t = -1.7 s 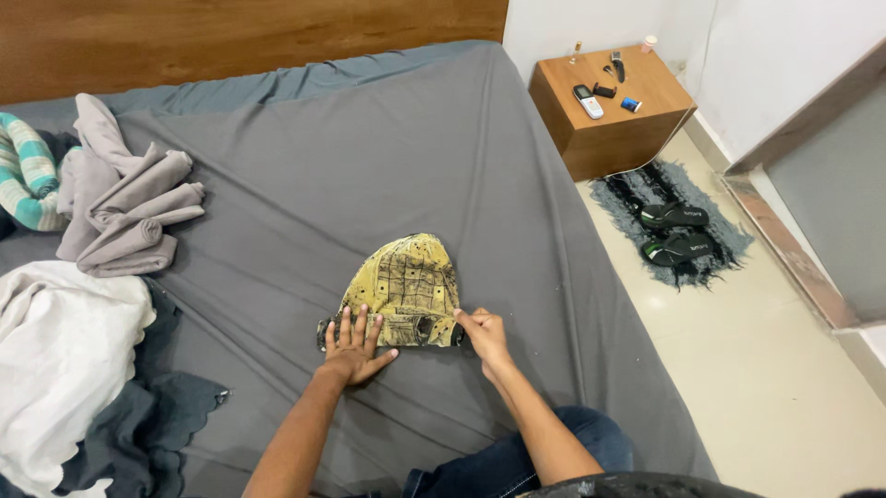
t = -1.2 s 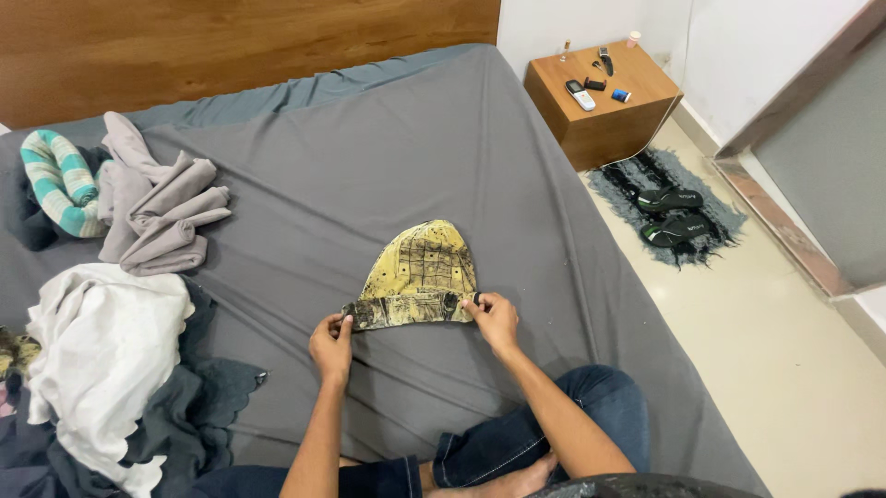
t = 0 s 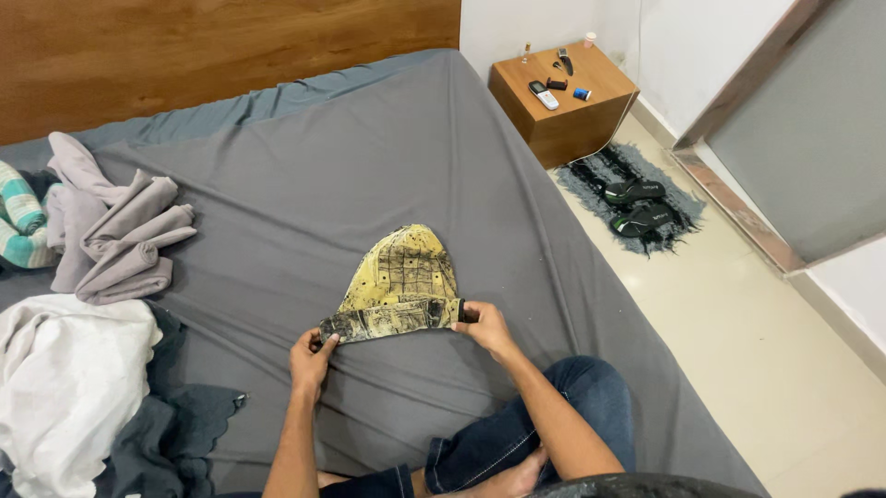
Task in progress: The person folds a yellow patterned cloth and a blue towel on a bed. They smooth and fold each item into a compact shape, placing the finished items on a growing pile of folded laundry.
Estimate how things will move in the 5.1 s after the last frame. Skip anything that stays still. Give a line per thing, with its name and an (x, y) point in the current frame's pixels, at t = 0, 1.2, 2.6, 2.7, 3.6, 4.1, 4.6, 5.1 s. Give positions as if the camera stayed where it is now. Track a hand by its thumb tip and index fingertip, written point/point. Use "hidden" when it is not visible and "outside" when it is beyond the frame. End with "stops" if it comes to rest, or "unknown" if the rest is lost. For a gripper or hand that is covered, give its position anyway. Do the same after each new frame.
yellow and black patterned cloth: (401, 288) (409, 286) (405, 292) (407, 295) (403, 296) (411, 323) (402, 317) (405, 318)
left hand: (337, 337)/(330, 332) (358, 336)/(365, 313) (399, 350)/(388, 308) (404, 349)/(388, 308) (391, 336)/(390, 310) (389, 358)/(395, 339) (380, 336)/(382, 314) (406, 352)/(400, 325)
right hand: (451, 324)/(451, 314) (423, 337)/(418, 310) (391, 346)/(391, 308) (398, 353)/(395, 311) (428, 327)/(421, 295) (439, 349)/(437, 326) (425, 322)/(427, 296) (426, 322)/(428, 300)

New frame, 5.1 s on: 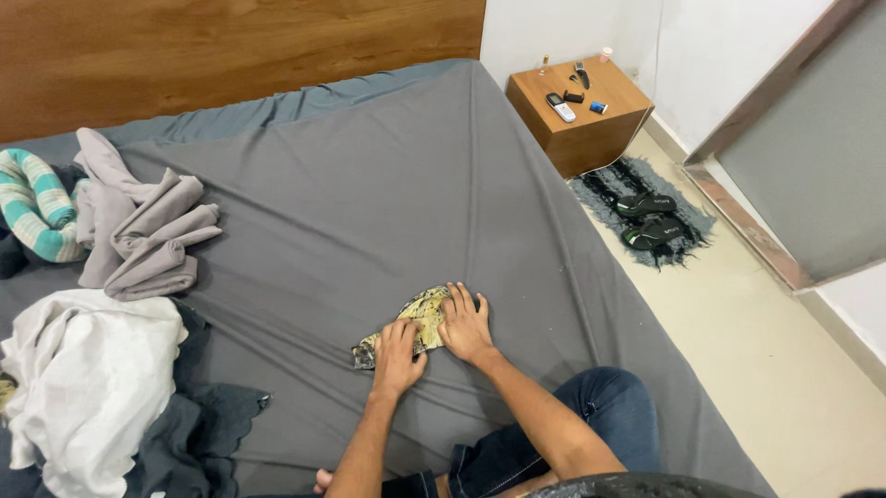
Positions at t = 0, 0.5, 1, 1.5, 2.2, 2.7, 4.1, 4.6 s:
yellow and black patterned cloth: (422, 320) (423, 310) (418, 300) (417, 294) (422, 294) (417, 301) (416, 336) (402, 332)
left hand: (424, 353)/(419, 325) (412, 322)/(410, 309) (403, 278)/(398, 273) (411, 286)/(404, 280) (417, 318)/(409, 282) (404, 316)/(398, 298) (414, 340)/(404, 307) (398, 346)/(382, 313)
right hand: (442, 324)/(445, 303) (428, 329)/(437, 299) (429, 280)/(433, 273) (430, 282)/(433, 274) (433, 278)/(438, 276) (437, 319)/(432, 291) (419, 328)/(419, 296) (422, 317)/(426, 312)

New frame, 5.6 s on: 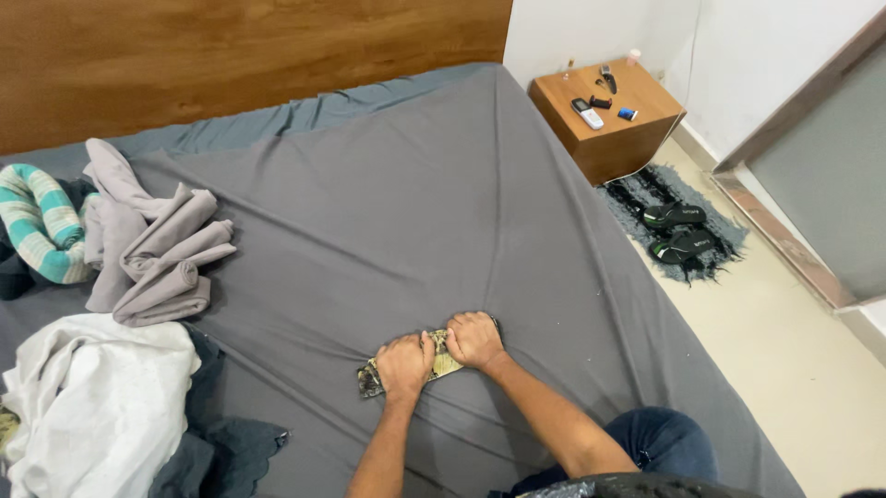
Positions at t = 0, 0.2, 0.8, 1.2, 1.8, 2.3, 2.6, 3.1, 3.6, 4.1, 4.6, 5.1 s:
yellow and black patterned cloth: (439, 356) (438, 355) (441, 372) (434, 386) (302, 252) (117, 159) (134, 179) (167, 198) stops
left hand: (423, 332)/(415, 345) (431, 335)/(415, 340) (428, 371)/(424, 351) (415, 383)/(421, 366) (254, 348)/(226, 322) (245, 341)/(220, 323) (253, 344)/(229, 323) (267, 346)/(243, 325) (246, 405)/(221, 391) outside outside outside
right hand: (445, 333)/(452, 334) (446, 331)/(452, 329) (456, 366)/(457, 339) (460, 384)/(448, 355) (351, 278)/(358, 249) (190, 197)/(171, 174) (209, 228)/(186, 204) (318, 334)/(308, 308) (364, 393)/(359, 350) (381, 398)/(376, 360) (425, 371)/(420, 362) (407, 471)/(392, 404)

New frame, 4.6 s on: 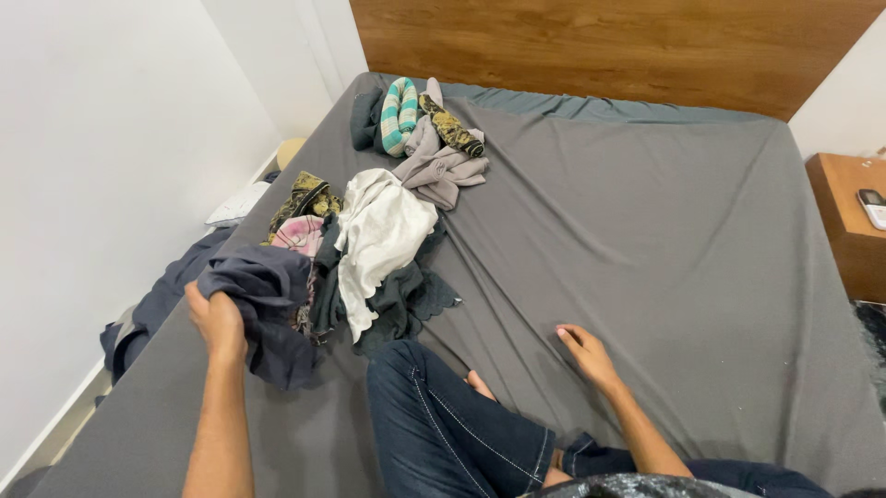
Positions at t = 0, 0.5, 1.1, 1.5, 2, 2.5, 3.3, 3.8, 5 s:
blue towel with white logo: (263, 307) (424, 334) (545, 340) (574, 249) (701, 270) (650, 271) (684, 298) (668, 328) (706, 151)
left hand: (214, 281)/(213, 276) (449, 276)/(420, 249) (432, 257)/(437, 246) (459, 97)/(468, 93) (499, 279)/(503, 280) (601, 370)/(610, 348) (567, 312)/(558, 302) (534, 297)/(550, 303) (547, 85)/(542, 82)
right hand: (562, 333)/(559, 328) (531, 354)/(545, 303) (771, 384)/(763, 364) outside (865, 378)/(875, 370) (605, 386)/(614, 356) (799, 375)/(798, 384) (845, 453)/(862, 449) outside

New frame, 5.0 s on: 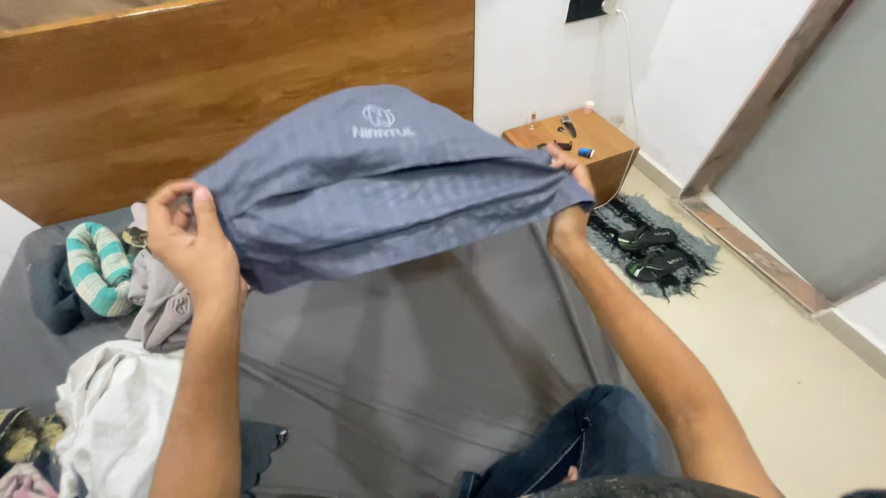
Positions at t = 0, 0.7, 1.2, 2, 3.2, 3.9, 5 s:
blue towel with white logo: (388, 187) (375, 303) (377, 309) (375, 311) (361, 289) (364, 289) (362, 298)
left hand: (203, 190)/(195, 190) (295, 420)/(283, 416) (302, 449)/(297, 434) (299, 446)/(304, 446) (283, 414)/(274, 409) (289, 411)/(289, 423) (362, 410)/(354, 380)
right hand: (560, 161)/(554, 161) (508, 345)/(494, 335) (506, 373)/(504, 340) (523, 350)/(527, 356) (489, 322)/(490, 308) (479, 325)/(491, 330) (354, 415)/(355, 377)

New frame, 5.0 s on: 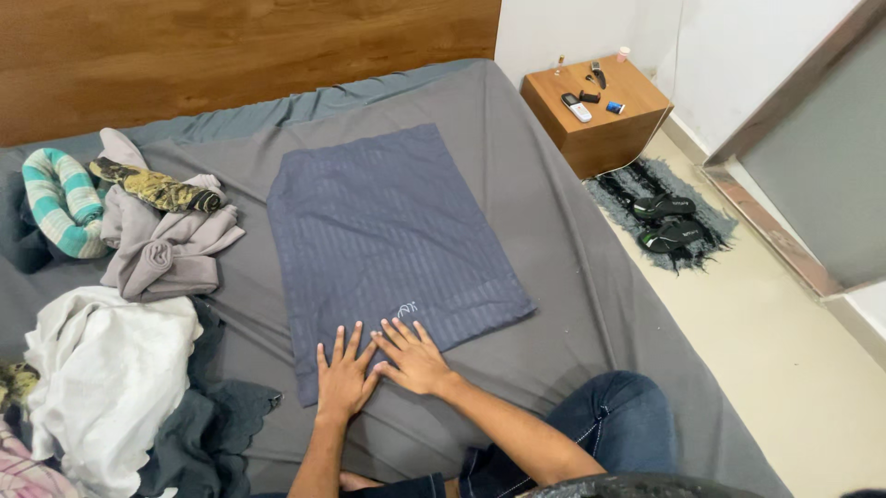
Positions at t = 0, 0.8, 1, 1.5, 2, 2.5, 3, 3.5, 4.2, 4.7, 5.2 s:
blue towel with white logo: (388, 252) (388, 252) (389, 252) (390, 253) (392, 241) stops
left hand: (383, 365)/(374, 335) (374, 359)/(353, 328) (373, 360)/(349, 330) (324, 391)/(326, 356) (313, 366)/(305, 362) (297, 338)/(294, 354) (295, 334)/(291, 347) (320, 326)/(299, 325) (382, 344)/(360, 309) (367, 341)/(358, 312) (334, 342)/(334, 315)
right hand: (376, 370)/(377, 332) (452, 336)/(457, 299) (489, 335)/(484, 292) (533, 318)/(519, 296) (526, 288)/(523, 284) (518, 260)/(526, 268) (512, 271)/(513, 273) (494, 274)/(510, 254) (414, 307)/(419, 269) (491, 309)/(483, 273) (520, 279)/(506, 262)

